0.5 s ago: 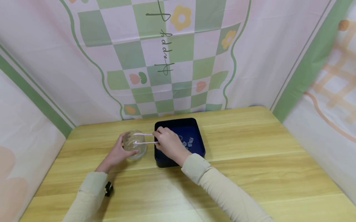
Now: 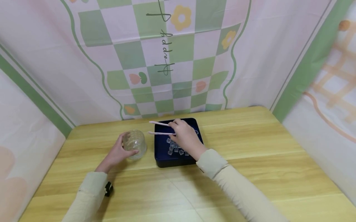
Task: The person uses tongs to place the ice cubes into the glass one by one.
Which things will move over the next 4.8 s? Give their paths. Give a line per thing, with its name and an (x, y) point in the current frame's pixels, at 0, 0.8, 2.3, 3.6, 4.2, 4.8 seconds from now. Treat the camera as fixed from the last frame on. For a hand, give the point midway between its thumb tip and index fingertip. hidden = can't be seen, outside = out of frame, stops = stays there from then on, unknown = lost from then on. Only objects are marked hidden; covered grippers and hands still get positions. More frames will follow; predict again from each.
pink tongs: (169, 129) (183, 138) (182, 139) (153, 137) (153, 137) (178, 131)
clear ice cube: (169, 141) (169, 141) (168, 138) (136, 137) hidden hidden
right hand: (177, 130) (191, 139) (190, 140) (162, 138) (161, 137) (185, 132)

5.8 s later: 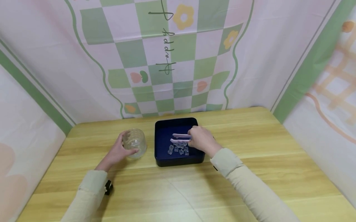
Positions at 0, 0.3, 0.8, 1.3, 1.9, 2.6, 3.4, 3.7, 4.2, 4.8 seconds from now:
pink tongs: (188, 139) (188, 140) (189, 141) (189, 136) (178, 128) (155, 136) (160, 134) (174, 130) (188, 135) (186, 141)
clear ice cube: (175, 143) (175, 143) (175, 141) (174, 135) (161, 125) (138, 136) hidden hidden hidden hidden
right hand: (197, 141) (196, 142) (198, 144) (198, 138) (186, 129) (164, 137) (169, 133) (182, 130) (197, 136) (195, 142)

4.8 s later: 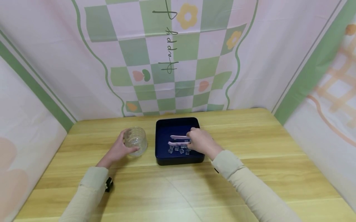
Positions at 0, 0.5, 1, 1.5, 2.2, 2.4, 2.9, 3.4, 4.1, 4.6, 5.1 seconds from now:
pink tongs: (186, 141) (186, 141) (186, 144) (186, 145) (183, 135) (179, 133) (167, 132) (156, 135) (156, 135) (173, 134) (184, 140)
clear ice cube: (172, 147) (172, 147) (172, 147) (172, 145) (166, 133) (161, 130) (149, 130) (138, 134) hidden hidden hidden
right hand: (195, 142) (195, 144) (196, 145) (196, 146) (191, 136) (187, 133) (175, 132) (164, 135) (165, 135) (181, 134) (192, 140)

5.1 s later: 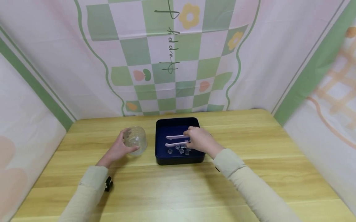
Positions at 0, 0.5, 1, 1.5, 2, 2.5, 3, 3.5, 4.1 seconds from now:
pink tongs: (184, 140) (184, 147) (185, 147) (184, 140) (177, 130) (160, 132) (156, 136) (156, 133) (180, 129)
clear ice cube: (170, 151) (170, 151) (170, 150) (168, 140) (160, 127) (142, 130) (139, 135) hidden hidden
right hand: (192, 141) (194, 147) (195, 148) (194, 141) (186, 131) (169, 133) (165, 137) (165, 132) (187, 129)

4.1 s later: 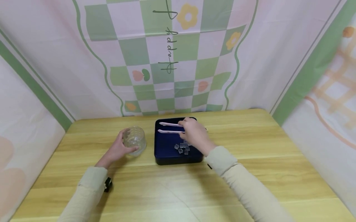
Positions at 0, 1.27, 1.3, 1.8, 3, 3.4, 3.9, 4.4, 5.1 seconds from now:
pink tongs: (179, 129) (190, 144) (190, 144) (190, 143) (166, 129) (156, 132) (153, 135) (165, 131) (196, 136)
clear ice cube: (176, 147) (176, 147) (176, 147) (175, 144) (149, 126) (139, 130) hidden hidden hidden
right hand: (186, 129) (200, 145) (199, 145) (199, 145) (175, 131) (164, 133) (161, 135) (173, 131) (204, 136)

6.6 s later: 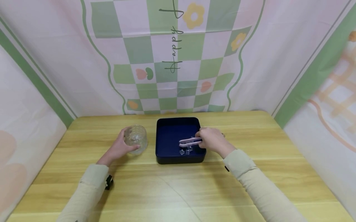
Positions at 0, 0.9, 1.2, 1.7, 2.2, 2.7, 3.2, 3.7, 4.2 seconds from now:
pink tongs: (197, 141) (176, 130) (161, 132) (154, 135) (155, 133) (176, 130) (189, 130) (197, 137) (198, 145)
clear ice cube: (181, 143) (158, 128) (142, 131) (136, 134) hidden hidden hidden hidden hidden
right hand: (206, 141) (185, 131) (170, 133) (162, 136) (163, 133) (183, 131) (197, 131) (206, 138) (207, 145)

